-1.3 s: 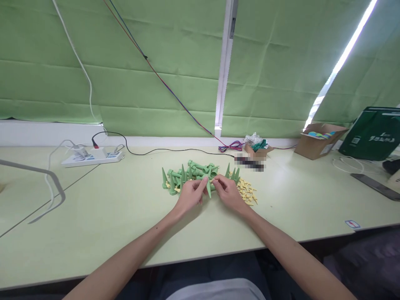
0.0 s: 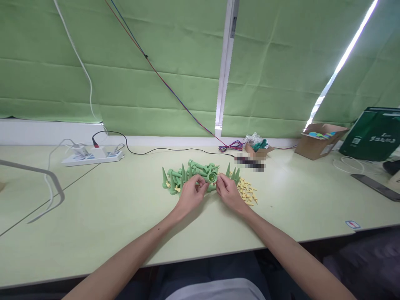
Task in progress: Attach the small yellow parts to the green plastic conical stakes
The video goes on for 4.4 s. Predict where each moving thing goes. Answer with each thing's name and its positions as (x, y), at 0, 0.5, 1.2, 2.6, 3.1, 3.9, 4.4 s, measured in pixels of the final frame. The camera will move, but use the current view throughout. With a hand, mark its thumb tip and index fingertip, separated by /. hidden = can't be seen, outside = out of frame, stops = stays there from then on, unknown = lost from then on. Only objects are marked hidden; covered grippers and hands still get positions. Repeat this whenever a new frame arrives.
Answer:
left hand: (209, 183)/(206, 187) (204, 173)/(204, 189) (212, 184)/(209, 181) (212, 181)/(212, 195) (217, 196)/(208, 195) (209, 186)/(205, 188) (205, 174)/(206, 189)

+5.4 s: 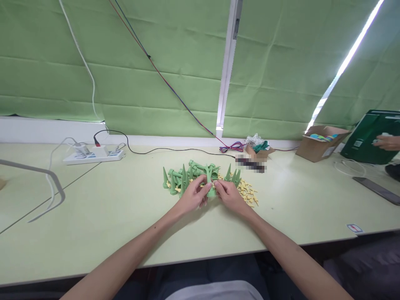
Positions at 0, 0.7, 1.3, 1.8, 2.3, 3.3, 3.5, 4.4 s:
green plastic conical stake: (210, 183) (211, 181) (212, 183) (215, 186) (217, 190) (214, 180) (214, 177) (214, 184)
left hand: (214, 184)/(211, 188) (207, 179)/(207, 184) (210, 179)/(209, 197) (214, 184)/(210, 196) (217, 190)/(210, 192) (215, 186)/(212, 194) (211, 179)/(215, 192) (215, 186)/(213, 194)

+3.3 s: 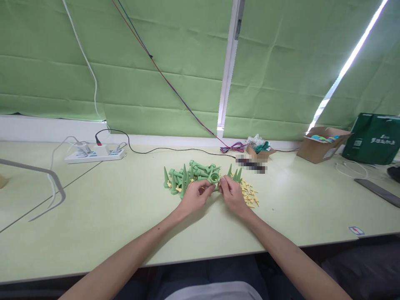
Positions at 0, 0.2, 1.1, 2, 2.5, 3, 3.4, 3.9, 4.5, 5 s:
green plastic conical stake: (215, 180) (215, 177) (214, 184) (215, 183) (216, 184) (212, 182) (213, 186) (216, 192) (214, 184) (213, 179)
left hand: (215, 186)/(212, 194) (212, 179)/(216, 193) (216, 186)/(213, 194) (213, 191)/(218, 181) (212, 191)/(220, 182) (209, 182)/(209, 180) (211, 180)/(210, 197) (216, 185)/(210, 197) (214, 189)/(215, 184) (209, 180)/(207, 189)

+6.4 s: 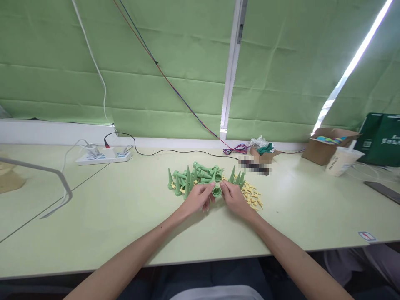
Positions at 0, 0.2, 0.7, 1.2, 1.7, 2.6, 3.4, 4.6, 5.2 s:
left hand: (215, 183)/(213, 201) (216, 185)/(214, 198) (219, 189)/(212, 196) (219, 191)/(216, 190) (217, 191)/(215, 193) (214, 180)/(212, 201) (221, 188)/(214, 199) (215, 183)/(214, 187) (214, 177)/(217, 194)

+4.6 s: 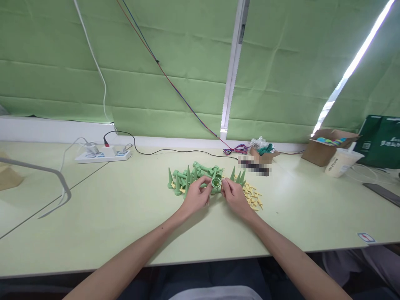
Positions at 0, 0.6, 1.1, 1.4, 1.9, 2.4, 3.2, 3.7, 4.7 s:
left hand: (215, 183)/(215, 187) (214, 177)/(217, 194) (218, 183)/(222, 191) (220, 187)/(217, 194) (223, 191)/(214, 192) (222, 193)/(217, 188) (217, 189)/(216, 183) (218, 186)/(212, 183) (217, 182)/(216, 197)

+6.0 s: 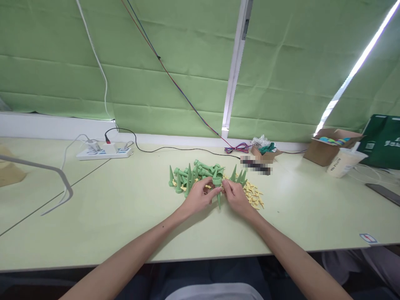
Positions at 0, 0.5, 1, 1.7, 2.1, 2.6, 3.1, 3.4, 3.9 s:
left hand: (222, 187)/(212, 191) (223, 191)/(218, 187) (220, 188)/(215, 181) (214, 175)/(216, 198) (215, 177)/(219, 196) (220, 183)/(220, 195) (223, 192)/(219, 192) (221, 192)/(220, 187) (219, 192)/(222, 187)

